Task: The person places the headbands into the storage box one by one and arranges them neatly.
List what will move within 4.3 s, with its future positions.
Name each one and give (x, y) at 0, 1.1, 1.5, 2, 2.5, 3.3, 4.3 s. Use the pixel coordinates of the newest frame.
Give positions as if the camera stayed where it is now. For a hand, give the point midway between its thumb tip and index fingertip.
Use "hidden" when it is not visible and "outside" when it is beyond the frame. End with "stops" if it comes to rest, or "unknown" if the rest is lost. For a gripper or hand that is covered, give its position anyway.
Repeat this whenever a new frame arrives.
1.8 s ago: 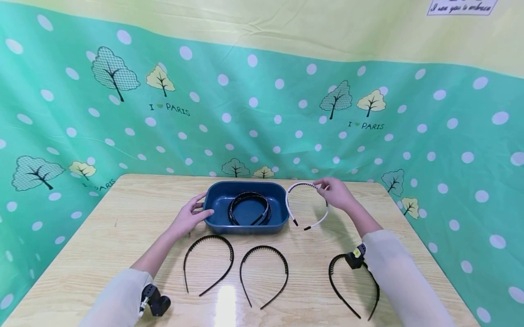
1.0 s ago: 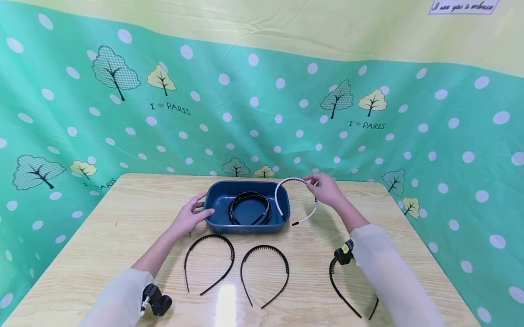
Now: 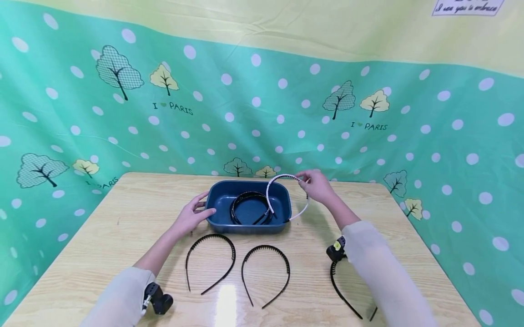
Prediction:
white headband: (287, 197) (273, 192) (269, 192) (260, 195) (259, 199) (256, 204) (253, 205)
right hand: (295, 180) (283, 176) (278, 176) (269, 179) (266, 181) (259, 184) (257, 187)

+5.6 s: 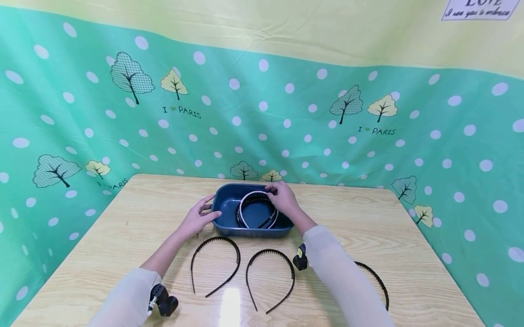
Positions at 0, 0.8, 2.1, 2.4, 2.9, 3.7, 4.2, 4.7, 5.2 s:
right hand: (263, 192) (268, 191) (287, 196) (292, 198) (303, 208) (317, 223) (322, 234) (331, 245) (339, 257)

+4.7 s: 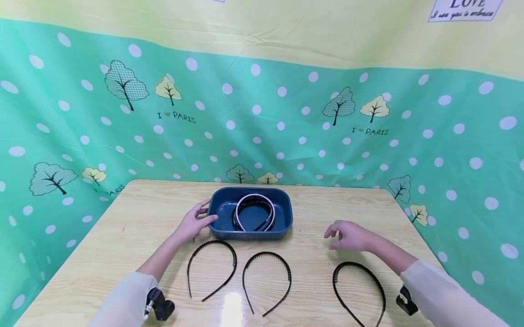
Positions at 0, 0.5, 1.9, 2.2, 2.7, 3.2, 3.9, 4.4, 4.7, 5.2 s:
black toothed headband: (359, 292) (359, 292) (359, 293) (359, 292) (355, 286) (347, 273) (333, 254) (327, 245) (322, 237) (311, 221)
right hand: (326, 245) (335, 258) (345, 271) (345, 270) (340, 263) (335, 249) (327, 230) (322, 221) (319, 214) (311, 200)

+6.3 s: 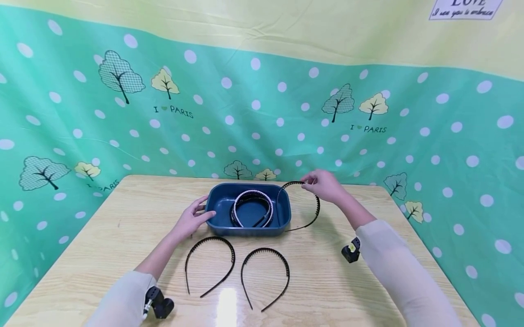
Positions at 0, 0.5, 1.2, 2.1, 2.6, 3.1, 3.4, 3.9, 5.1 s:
black toothed headband: (298, 205) (294, 202) (287, 199) (275, 197) (270, 196) (265, 196) (263, 196) (260, 198) (252, 203)
right hand: (300, 185) (296, 183) (288, 180) (275, 178) (271, 177) (266, 177) (263, 177) (257, 178) (248, 182)

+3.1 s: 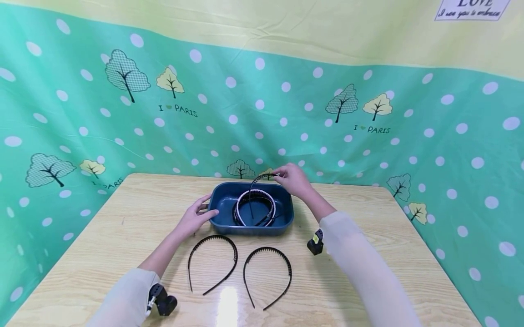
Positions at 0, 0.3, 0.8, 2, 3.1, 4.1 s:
black toothed headband: (269, 195) (266, 195) (263, 197) (255, 202) (256, 207) (256, 207)
right hand: (269, 176) (266, 176) (260, 177) (251, 181) (257, 189) (258, 188)

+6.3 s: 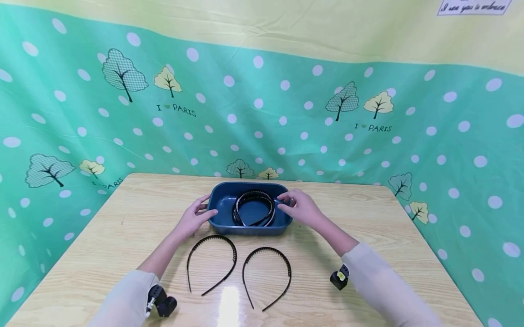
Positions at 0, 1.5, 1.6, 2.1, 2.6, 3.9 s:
right hand: (275, 204) (284, 237) (283, 239) (279, 247) (277, 253) (281, 253)

